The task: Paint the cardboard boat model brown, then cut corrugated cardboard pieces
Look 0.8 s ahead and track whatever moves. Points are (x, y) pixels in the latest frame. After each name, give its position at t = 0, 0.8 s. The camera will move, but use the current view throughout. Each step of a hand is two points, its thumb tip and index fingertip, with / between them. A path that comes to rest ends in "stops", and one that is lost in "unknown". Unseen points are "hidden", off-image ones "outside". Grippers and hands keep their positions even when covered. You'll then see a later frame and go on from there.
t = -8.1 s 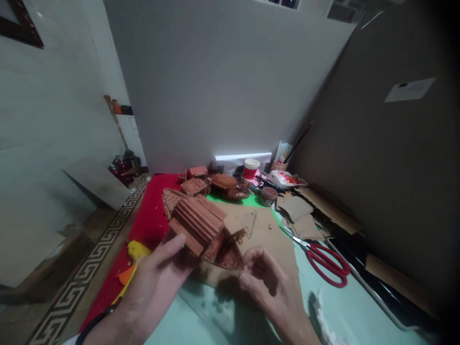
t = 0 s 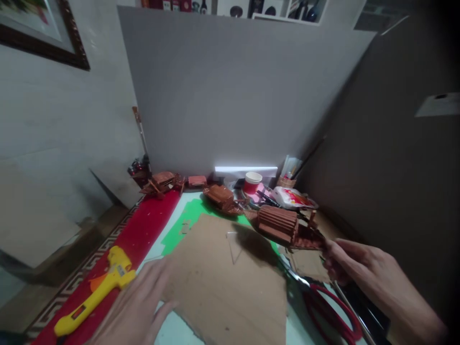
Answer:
large brown cardboard boat model: (286, 230) (164, 207)
left hand: (173, 294)/(177, 262) (157, 320)/(181, 277)
right hand: (322, 241)/(329, 264) (184, 206)/(187, 208)

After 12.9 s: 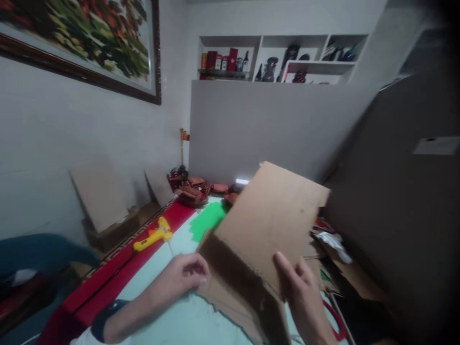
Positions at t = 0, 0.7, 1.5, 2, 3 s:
yellow hot glue gun: (156, 235) (157, 233) (152, 228) (167, 224) (161, 233)
stained corrugated cardboard sheet with notched corner: hidden (268, 230) (278, 230) (280, 228) (281, 227)
left hand: (203, 276)/(202, 273) (154, 241)/(151, 236) (143, 232)/(148, 224) (157, 225)/(163, 221) (142, 296)/(169, 281)

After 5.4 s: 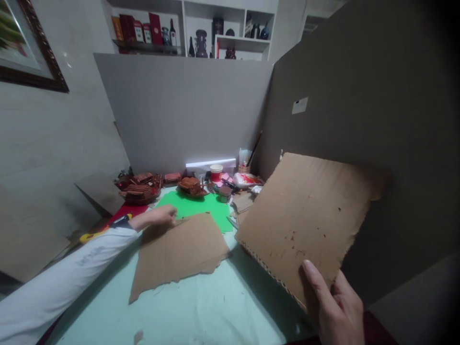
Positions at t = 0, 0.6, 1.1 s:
stained corrugated cardboard sheet with notched corner: (305, 225) (321, 234) (307, 252)
left hand: (181, 221)/(178, 218) (173, 227)/(170, 224) (174, 231)/(168, 229)
right hand: (305, 261)/(303, 261) (318, 280)/(314, 272) (303, 308)/(299, 296)

